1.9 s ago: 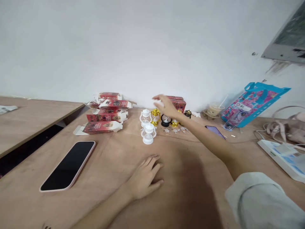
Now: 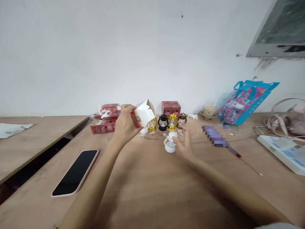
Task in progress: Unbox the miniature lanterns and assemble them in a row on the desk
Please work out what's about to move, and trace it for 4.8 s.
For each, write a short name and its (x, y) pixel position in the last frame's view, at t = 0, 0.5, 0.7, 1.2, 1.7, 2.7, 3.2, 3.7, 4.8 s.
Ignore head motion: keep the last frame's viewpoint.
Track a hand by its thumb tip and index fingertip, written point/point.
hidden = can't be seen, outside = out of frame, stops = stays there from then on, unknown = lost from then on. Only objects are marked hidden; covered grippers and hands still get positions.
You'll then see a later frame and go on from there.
red lantern box: (142, 114) (140, 113) (150, 110) (146, 108) (150, 110) (152, 108) (156, 129) (145, 126) (150, 128)
left hand: (142, 124)/(135, 109) (149, 120)/(133, 108) (152, 122)/(143, 112) (147, 115)/(138, 110) (150, 119)/(141, 107) (144, 120)/(148, 109) (155, 133)/(153, 117) (144, 126)/(150, 106) (162, 137)/(157, 112)

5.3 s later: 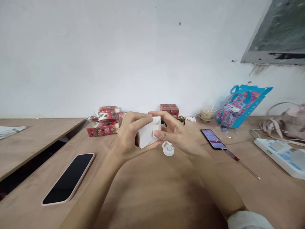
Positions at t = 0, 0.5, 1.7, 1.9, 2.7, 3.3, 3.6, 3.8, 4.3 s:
white miniature lantern: (168, 148) (168, 148) (160, 148) (144, 141) (146, 142) (147, 148) (147, 155) (148, 157) hidden
red lantern box: (149, 132) (146, 105) (148, 153) (148, 159) (149, 158) (150, 157) (151, 158) (151, 160) (152, 160)
left hand: (160, 140)/(154, 122) (145, 124)/(136, 101) unknown
right hand: (153, 133)/(151, 117) (150, 129)/(149, 122) (168, 147)/(158, 133) (149, 143)/(149, 129) (145, 153)/(150, 136) (148, 152)/(147, 147) (156, 138)/(152, 133) (153, 145)/(149, 131) (147, 154)/(143, 140)

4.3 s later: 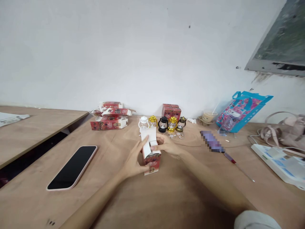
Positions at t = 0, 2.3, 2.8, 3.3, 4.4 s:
red lantern box: (117, 112) (123, 111) (124, 108) (139, 117) (145, 120)
left hand: (150, 161)/(149, 138) (124, 117)/(122, 106) (124, 114)/(123, 106) (138, 125)/(134, 112) (147, 114)/(140, 104)

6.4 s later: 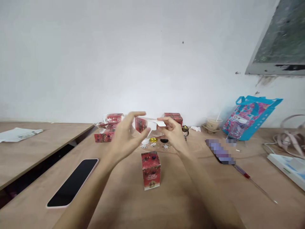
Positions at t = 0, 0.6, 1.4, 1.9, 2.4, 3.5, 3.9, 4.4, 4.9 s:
red lantern box: (145, 125) (148, 128) (151, 133) (149, 129) (147, 132) (145, 134) (143, 134) (148, 135) (150, 130)
right hand: (156, 128)/(158, 121) (160, 125)/(154, 124) (156, 129)/(149, 127) (153, 130)/(155, 115) (156, 129)/(148, 124) (153, 132)/(146, 119) (147, 135)/(142, 121) (152, 129)/(150, 117) (151, 131)/(152, 122)

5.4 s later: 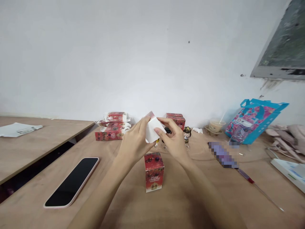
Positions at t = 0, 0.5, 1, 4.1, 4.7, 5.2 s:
red lantern box: (154, 129) (157, 119) (149, 122) (129, 146) (128, 142) (120, 136)
left hand: (152, 137)/(153, 117) (154, 131)/(148, 126) (149, 134)/(148, 119) (126, 144)/(126, 132) (128, 139)/(121, 128) (129, 141)/(109, 129)
right hand: (157, 128)/(156, 119) (154, 132)/(172, 108) (154, 131)/(154, 119) (146, 148)/(146, 144) (148, 146)/(147, 140) (143, 134)/(144, 126)

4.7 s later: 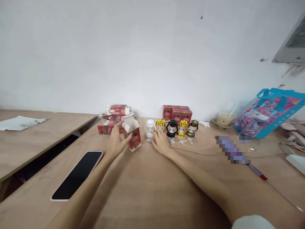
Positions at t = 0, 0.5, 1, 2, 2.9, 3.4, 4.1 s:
red lantern box: (132, 135) (123, 130) (125, 133) stops
white miniature lantern: (150, 128) (150, 129) (150, 147) (142, 155) (141, 153) (140, 152) (148, 159)
small white battery cover: hidden hidden hidden (155, 151) (159, 156) hidden hidden
button cell battery: hidden hidden hidden hidden (153, 142) (143, 149) (146, 157)
left hand: (131, 133)/(124, 121) (132, 135)/(111, 122) (154, 156)/(143, 139) (144, 154)/(142, 146) (144, 155)/(142, 146) (144, 151)/(137, 145) (149, 156)/(148, 150)
right hand: (152, 139)/(151, 133) (147, 127)/(148, 119) unknown

